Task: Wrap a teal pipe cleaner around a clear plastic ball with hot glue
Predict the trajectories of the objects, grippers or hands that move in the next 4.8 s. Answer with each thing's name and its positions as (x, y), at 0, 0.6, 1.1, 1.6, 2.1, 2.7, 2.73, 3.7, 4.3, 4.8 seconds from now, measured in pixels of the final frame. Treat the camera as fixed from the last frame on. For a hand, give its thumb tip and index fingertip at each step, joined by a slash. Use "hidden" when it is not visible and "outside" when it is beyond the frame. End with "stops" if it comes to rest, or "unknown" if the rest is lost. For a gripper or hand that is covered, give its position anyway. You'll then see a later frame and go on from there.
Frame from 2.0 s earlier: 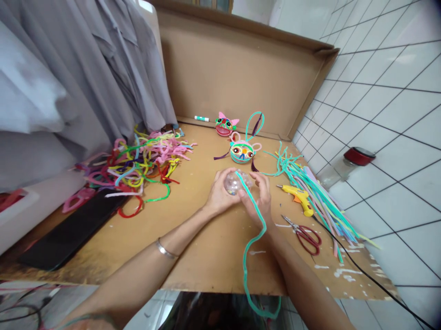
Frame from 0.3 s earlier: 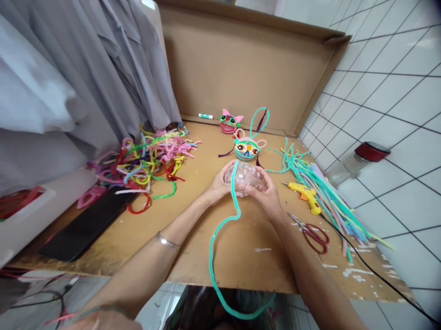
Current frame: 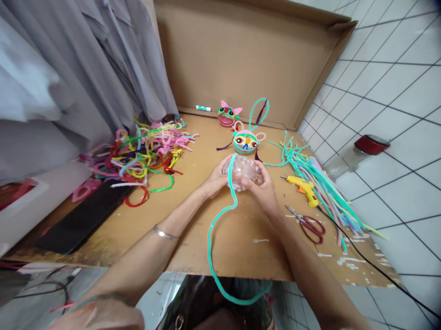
clear plastic ball: (244, 172) (240, 173) (240, 174) (238, 172) (240, 175) (242, 181) (242, 180) (243, 180) (239, 179) (239, 180)
long teal pipe cleaner: (215, 220) (207, 212) (205, 217) (218, 224) (226, 235) (222, 236) (223, 234) (211, 225) (204, 215) (201, 215)
left hand: (242, 174)/(238, 157) (238, 167)/(240, 164) (240, 174)/(235, 158) (247, 184)/(238, 158) (246, 191)/(243, 165) (246, 192)/(242, 165) (247, 192)/(242, 165) (246, 183)/(241, 167) (242, 173)/(242, 168) (242, 172)/(243, 169)
right hand: (240, 179)/(250, 161) (241, 179)/(246, 162) (237, 184)/(246, 163) (239, 190)/(249, 166) (238, 195)/(250, 167) (236, 198)/(249, 169) (236, 198)/(248, 170) (230, 199)/(251, 164) (244, 183)/(248, 164) (242, 187)/(247, 164)

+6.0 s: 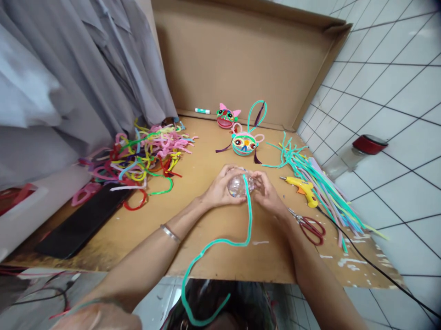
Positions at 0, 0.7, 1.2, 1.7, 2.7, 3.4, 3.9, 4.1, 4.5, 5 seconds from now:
long teal pipe cleaner: (220, 241) (220, 253) (222, 253) (222, 252) (220, 251) (221, 251) (220, 247) (211, 235) (209, 234) (203, 233)
left hand: (246, 200)/(246, 174) (244, 205)/(252, 185) (244, 204)/(253, 185) (244, 204)/(255, 184) (245, 203)/(249, 175) (246, 204)/(249, 174) (246, 202)/(245, 172) (245, 189)/(232, 162) (240, 185)/(236, 165) (239, 182)/(239, 164)
right hand: (244, 196)/(250, 178) (255, 182)/(258, 179) (252, 183)/(255, 177) (251, 182)/(255, 176) (247, 180)/(255, 176) (247, 180)/(254, 177) (251, 172)/(253, 174) (257, 168)/(252, 166) (252, 176)/(250, 167) (254, 177)/(251, 168)

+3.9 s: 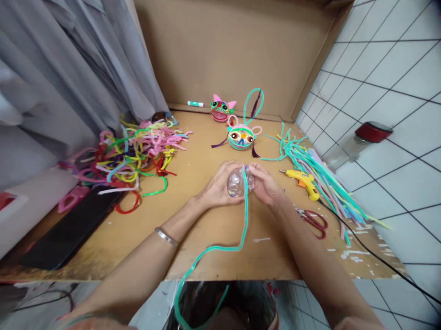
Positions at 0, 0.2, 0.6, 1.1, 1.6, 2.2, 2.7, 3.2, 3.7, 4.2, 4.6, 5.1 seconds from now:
clear plastic ball: (239, 182) (236, 172) (240, 177) (241, 178) (234, 175) (220, 161) (215, 161) (205, 154) stops
long teal pipe cleaner: (219, 247) (209, 235) (208, 234) (201, 233) (222, 229) (230, 237) (248, 237) (237, 244) (228, 241) (230, 243) (235, 239) (236, 239)
yellow hot glue gun: (304, 181) (304, 181) (304, 181) (304, 181) (304, 181) (304, 181) (304, 181) (304, 181) (300, 178) (302, 178) (270, 157) (267, 163)
left hand: (245, 199)/(242, 167) (244, 185)/(228, 158) (238, 181)/(233, 160) (237, 178)/(236, 159) (243, 188)/(235, 159) (227, 170)/(213, 149) (227, 166)/(220, 156) (249, 179)/(242, 185) (242, 178)/(241, 176) (240, 178)/(240, 173) (241, 174)/(236, 172) (242, 175)/(237, 171)
right hand: (248, 167)/(251, 169) (255, 163)/(250, 161) (250, 171)/(247, 161) (252, 173)/(249, 163) (252, 167)/(248, 161) (242, 174)/(243, 167) (249, 168)/(249, 167) (243, 173)/(242, 171) (292, 178)/(306, 179) (301, 181)/(311, 183) (266, 165)/(275, 163) (264, 171)/(270, 168)

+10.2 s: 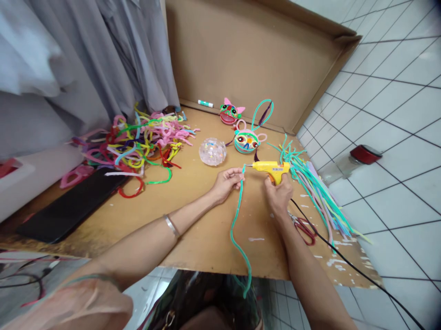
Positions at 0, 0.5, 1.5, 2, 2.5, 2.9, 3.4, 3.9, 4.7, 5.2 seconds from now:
long teal pipe cleaner: (232, 237) (231, 237) (230, 237) (232, 237) (231, 236) (232, 237) (233, 236) (234, 230) (247, 222) (251, 221)
yellow hot glue gun: (273, 169) (274, 169) (274, 168) (295, 167) (301, 176) (301, 175) (298, 184) (300, 190) stops
left hand: (247, 176)/(243, 174) (247, 177)/(243, 174) (247, 177)/(244, 174) (247, 177)/(242, 174) (247, 177)/(239, 176) (244, 177)/(238, 176) (246, 178)/(239, 176) (241, 167)/(234, 169) (222, 151)/(201, 137) unknown
right hand: (269, 177)/(273, 175) (270, 177)/(274, 176) (270, 177)/(273, 176) (281, 173)/(291, 175) (297, 183)/(305, 181) (304, 184)/(301, 185) (301, 189)/(305, 189) (238, 177)/(239, 170) (263, 165)/(261, 168) (268, 164)/(266, 167)

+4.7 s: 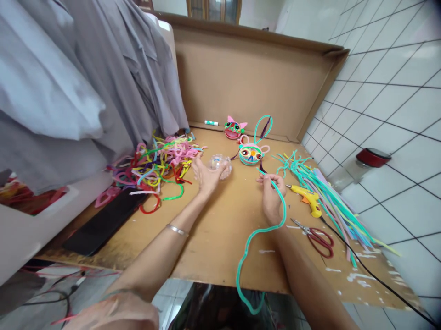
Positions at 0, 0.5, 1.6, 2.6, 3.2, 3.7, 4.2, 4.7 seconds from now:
clear plastic ball: (220, 167) hidden (256, 196) (253, 196) stops
long teal pipe cleaner: (256, 233) (260, 232) (263, 242) (261, 246) (261, 246) (263, 244) (261, 243) (256, 243)
right hand: (267, 176)/(266, 179) (271, 175)/(270, 178) (276, 182)/(274, 185) (277, 185)/(275, 187) (274, 186)/(272, 189) stops

